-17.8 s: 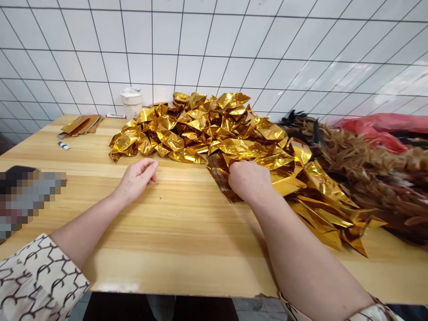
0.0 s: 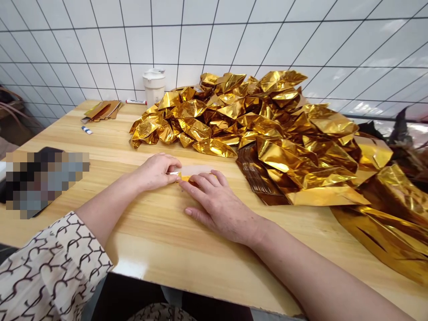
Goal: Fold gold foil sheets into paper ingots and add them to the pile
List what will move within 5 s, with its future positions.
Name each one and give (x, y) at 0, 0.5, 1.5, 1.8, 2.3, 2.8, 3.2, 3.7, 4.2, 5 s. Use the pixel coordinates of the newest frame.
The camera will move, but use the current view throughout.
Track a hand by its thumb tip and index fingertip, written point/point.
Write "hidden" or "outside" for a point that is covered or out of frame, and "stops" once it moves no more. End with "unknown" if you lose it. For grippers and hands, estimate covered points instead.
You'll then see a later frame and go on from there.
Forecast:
gold foil sheet with paper backing: (192, 174) (192, 174) (194, 174) (193, 175) (195, 179) (199, 181) (198, 180) (197, 180) (197, 179) (192, 180)
left hand: (176, 176)/(181, 171) (174, 173)/(176, 168) (177, 178)/(178, 180) (175, 178)/(182, 181) (180, 183)/(181, 186) (181, 184)/(186, 188) (193, 202)/(202, 189) (197, 209)/(202, 191) (197, 209)/(202, 191) (172, 174)/(187, 170)
right hand: (185, 205)/(178, 184) (182, 208)/(179, 187) (183, 210)/(180, 191) (196, 199)/(191, 192) (205, 200)/(201, 197) (220, 185)/(208, 189) (212, 179)/(210, 184) (203, 179)/(209, 178) (206, 176)/(211, 175) (203, 175)/(204, 172)

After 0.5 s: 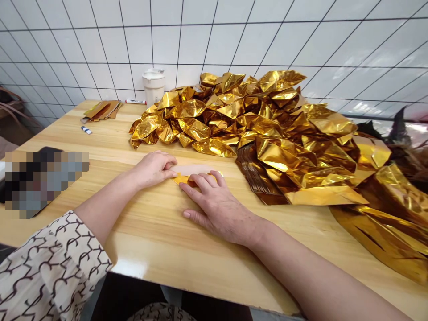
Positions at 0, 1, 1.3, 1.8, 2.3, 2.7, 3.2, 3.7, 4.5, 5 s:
gold foil sheet with paper backing: (192, 174) (194, 174) (192, 175) (194, 179) (198, 180) (198, 180) (196, 180) (197, 179) (191, 180) (190, 179)
left hand: (174, 173)/(176, 168) (176, 177)/(177, 179) (175, 177)/(181, 180) (179, 183)/(181, 186) (181, 183)/(186, 188) (193, 201)/(201, 188) (196, 209)/(202, 190) (196, 209)/(202, 191) (171, 174)/(187, 170) (173, 174)/(174, 170)
right hand: (181, 208)/(179, 187) (182, 209)/(179, 190) (196, 198)/(191, 191) (204, 199)/(200, 197) (220, 185)/(208, 188) (212, 178)/(210, 184) (203, 179)/(208, 178) (206, 175)/(210, 175) (203, 175)/(203, 172) (204, 175)/(204, 175)

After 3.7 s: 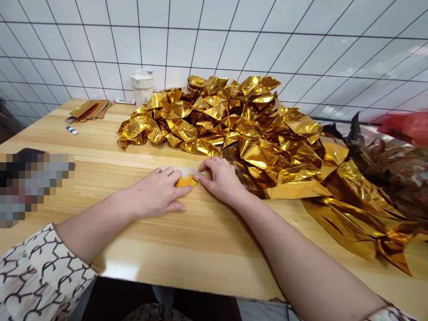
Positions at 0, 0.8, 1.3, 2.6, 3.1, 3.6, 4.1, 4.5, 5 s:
left hand: (185, 206)/(190, 189) (161, 173)/(176, 169) (162, 173)/(163, 169) (168, 183)/(168, 180) (175, 186)/(176, 183) (174, 186)/(169, 182) (180, 190)/(179, 179) (179, 190)/(176, 180) (172, 187)/(168, 181)
right hand: (194, 174)/(198, 173) (191, 173)/(192, 171) (192, 174)/(193, 173) (202, 178)/(194, 180) (195, 184)/(182, 180) (203, 181)/(195, 181) (195, 182)/(183, 178) (196, 182)/(183, 177) (202, 183)/(192, 181)

